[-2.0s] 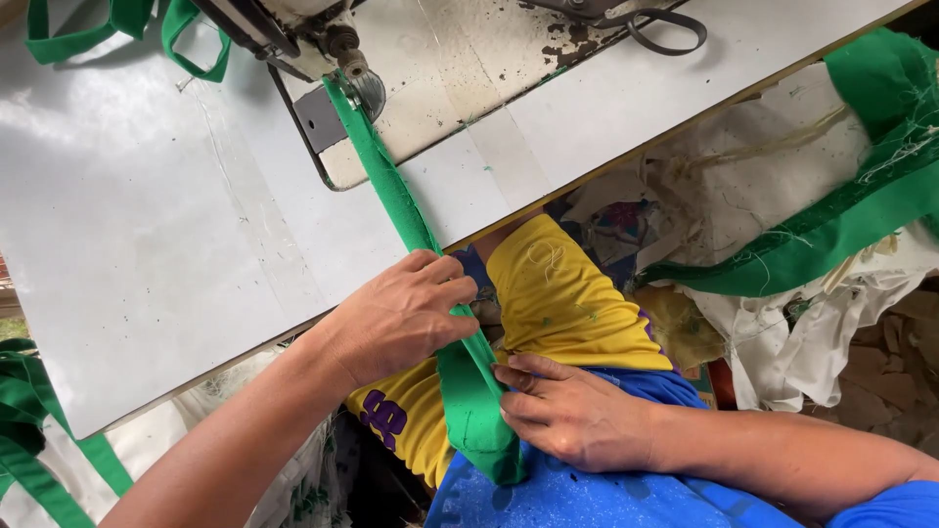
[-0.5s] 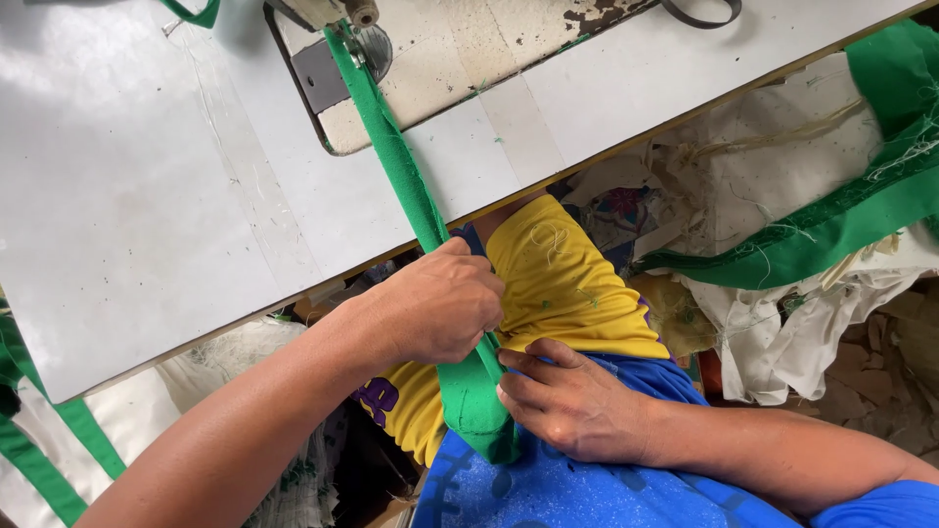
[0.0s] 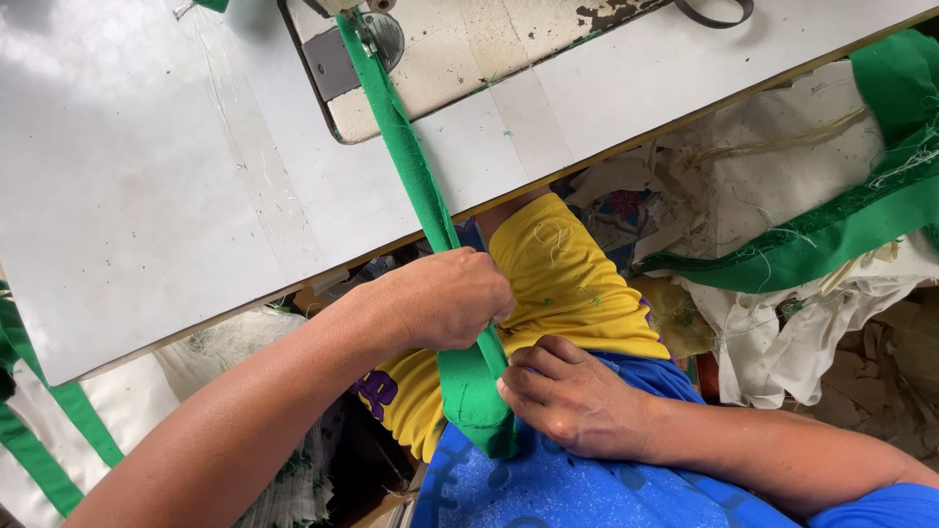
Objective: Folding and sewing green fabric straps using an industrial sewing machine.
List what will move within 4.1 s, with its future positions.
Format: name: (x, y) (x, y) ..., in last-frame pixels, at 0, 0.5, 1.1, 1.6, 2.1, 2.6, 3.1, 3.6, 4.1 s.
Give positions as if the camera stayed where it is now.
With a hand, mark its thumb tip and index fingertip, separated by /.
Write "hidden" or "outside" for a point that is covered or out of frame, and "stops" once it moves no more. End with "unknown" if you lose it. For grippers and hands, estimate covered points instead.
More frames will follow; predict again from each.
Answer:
green fabric strap: (443, 238) (433, 238) (440, 247) (441, 244) (444, 249) (449, 255) (448, 273) (456, 289) (443, 243)
left hand: (463, 307)/(465, 322) (450, 317)/(450, 326) (416, 192)/(399, 222) (427, 192)/(402, 218) (425, 206)/(412, 226) (435, 216)/(427, 232) (420, 265)/(428, 255) (456, 267)/(439, 276) (451, 280)/(399, 309)
right hand: (516, 400)/(505, 389) (512, 416)/(487, 398) (507, 408)/(497, 403) (509, 401)/(502, 400) (502, 403)/(520, 400) (496, 403)/(519, 406) (493, 401)/(491, 394) (496, 402)/(487, 397) (515, 407)/(499, 395)

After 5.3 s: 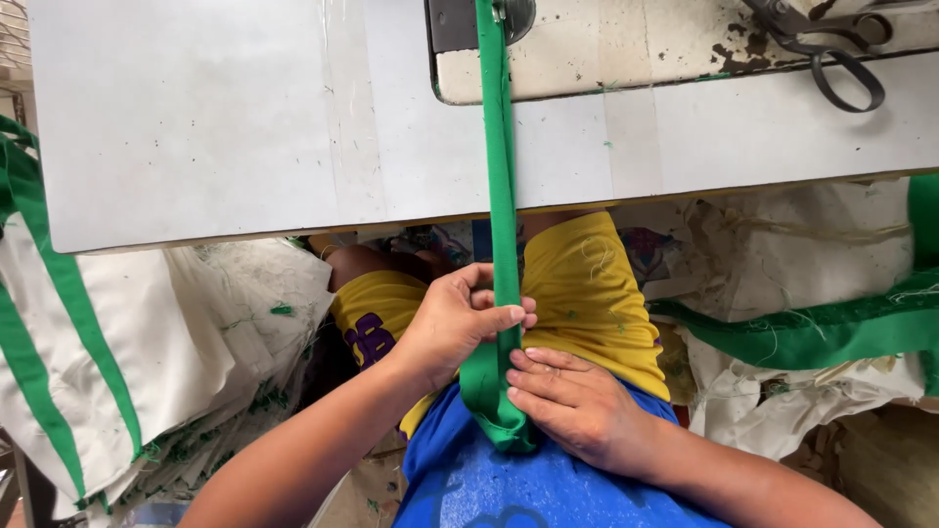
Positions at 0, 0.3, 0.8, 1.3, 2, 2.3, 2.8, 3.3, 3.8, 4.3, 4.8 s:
green fabric strap: (503, 235) (506, 223) (509, 219) (512, 220) (510, 211) (511, 216) (509, 224) (508, 232) (507, 242) (511, 239) (504, 207)
left hand: (522, 312)/(516, 285) (449, 154)/(487, 144) (499, 112)/(489, 124) (485, 110)/(479, 132) (514, 147)/(506, 90) (516, 158)/(511, 100) (501, 174)/(518, 178) (515, 199)/(517, 168) (517, 218)/(518, 110) (529, 217)/(508, 127) (526, 174)/(507, 88)
right hand: (527, 415)/(508, 394) (528, 416)/(513, 397) (526, 409)/(512, 396) (524, 414)/(515, 400) (524, 415)/(511, 399) (527, 412)/(513, 398) (526, 415)/(512, 402) (526, 415)/(510, 402) (525, 414)/(512, 402) (540, 410)/(520, 398) (525, 359)/(507, 346)

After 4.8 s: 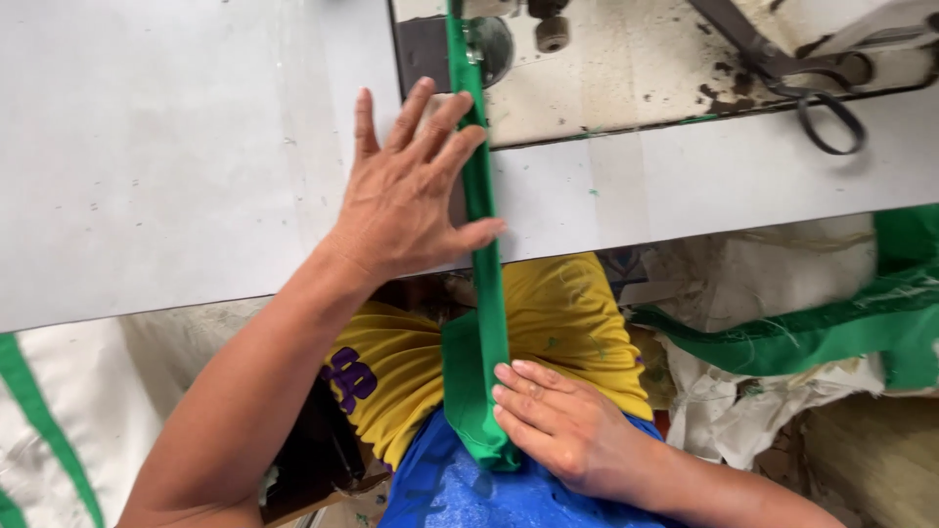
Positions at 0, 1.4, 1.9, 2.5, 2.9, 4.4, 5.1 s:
green fabric strap: (486, 264) (480, 230) (479, 231) (480, 249) (477, 228) (475, 241) (476, 223)
left hand: (507, 227)/(482, 130) (471, 184)/(502, 134) (495, 269)/(494, 277) (516, 217)/(495, 213) (460, 142)/(456, 121) (495, 214)/(502, 140) (499, 238)/(485, 161)
right hand: (515, 430)/(496, 411) (510, 372)/(491, 359) (520, 366)/(501, 359) (515, 369)/(498, 362) (514, 376)/(495, 357) (507, 374)/(486, 353) (514, 364)/(489, 347)

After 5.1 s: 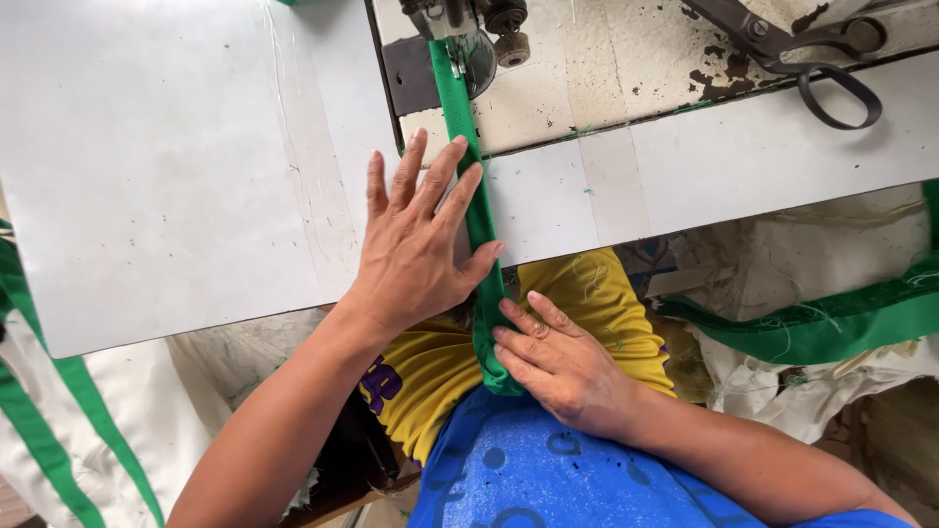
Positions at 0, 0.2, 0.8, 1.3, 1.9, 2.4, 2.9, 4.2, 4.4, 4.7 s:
green fabric strap: (481, 227) (482, 226) (479, 211) (478, 188) (469, 149) (468, 167) (470, 161) (506, 263) (512, 253) (509, 238)
left hand: (498, 243)/(478, 169) (500, 251)/(475, 175) (484, 171)/(458, 97) (479, 194)/(456, 160) (462, 151)/(446, 111) (434, 60)/(426, 15) (432, 417)/(423, 371) (473, 379)/(478, 386) (504, 407)/(488, 399) (495, 411)/(491, 422)
right hand: (519, 365)/(495, 349) (515, 367)/(493, 352) (487, 288)/(475, 270) (508, 283)/(480, 269) (480, 205)/(463, 193) (471, 118)/(450, 106) (460, 316)/(467, 269) (538, 399)/(552, 399) stops

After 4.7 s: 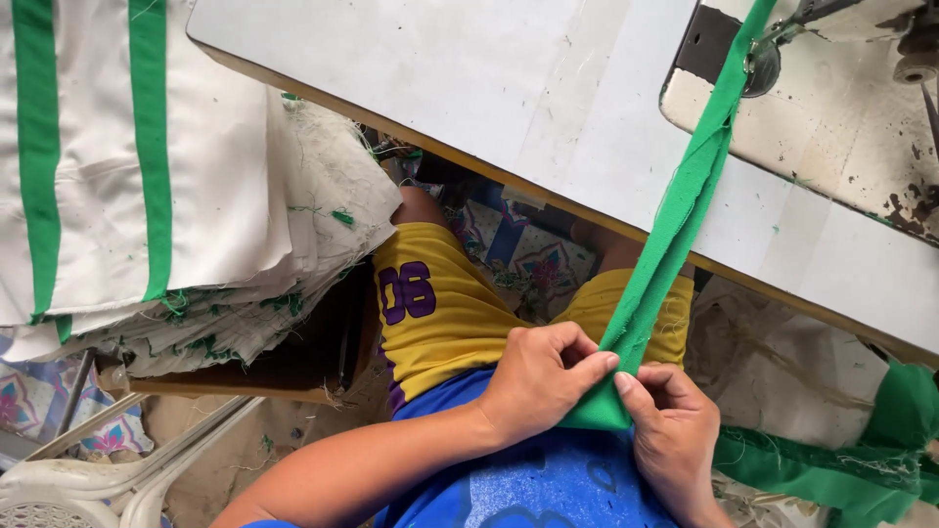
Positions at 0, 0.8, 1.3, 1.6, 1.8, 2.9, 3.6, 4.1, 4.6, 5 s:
green fabric strap: (678, 227) (672, 257) (682, 254) (676, 252) (670, 252) (670, 280) (670, 254) stops
left hand: (615, 358)/(596, 368) (634, 383)/(606, 390) (627, 390)/(626, 392) (627, 397)/(625, 386) (621, 386)/(609, 386) (693, 244)/(686, 251) (647, 297)/(642, 288) (658, 299)/(654, 302) (651, 317)/(644, 321) (657, 321)/(647, 318)
right hand: (623, 378)/(628, 384) (649, 390)/(647, 390) (645, 395)/(649, 386) (621, 409)/(629, 373) (620, 412)/(614, 372) (669, 382)/(642, 362) (685, 398)/(646, 368) (693, 395)/(661, 382) (674, 384)/(660, 369) (662, 386)/(649, 375)

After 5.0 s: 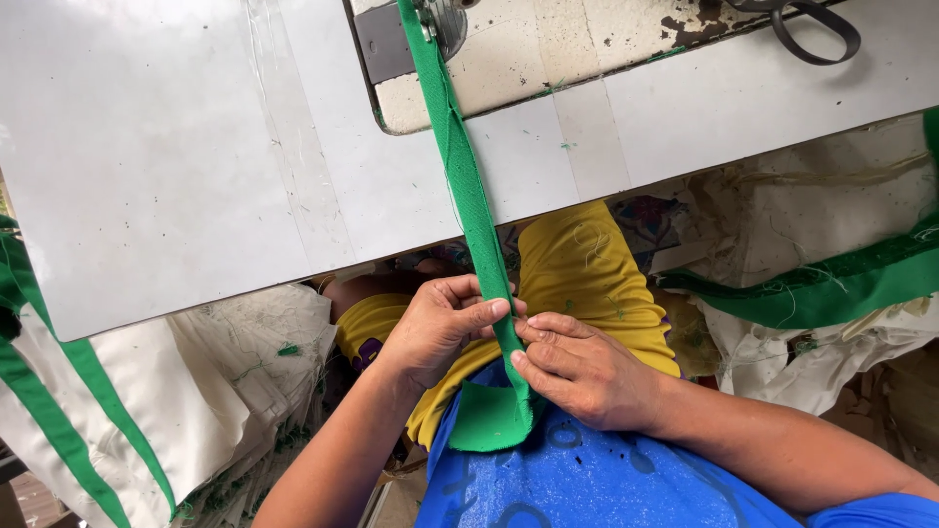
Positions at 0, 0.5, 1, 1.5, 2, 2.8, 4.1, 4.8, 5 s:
green fabric strap: (481, 235) (480, 241) (475, 242) (470, 240) (465, 246) (475, 241) stops
left hand: (508, 306)/(508, 302) (513, 305)/(500, 286) (507, 312)/(492, 270) (503, 339)/(486, 291) (502, 351)/(477, 295) (445, 172)/(416, 200) (484, 192)/(459, 201) (456, 184)/(443, 204) (467, 184)/(453, 204)
right hand: (531, 369)/(520, 362) (528, 373)/(508, 368) (509, 367)/(504, 373) (502, 377)/(492, 373) (477, 336)/(478, 330) (501, 340)/(485, 326) (516, 325)/(504, 332) (526, 327)/(506, 328) (514, 330)/(499, 324)

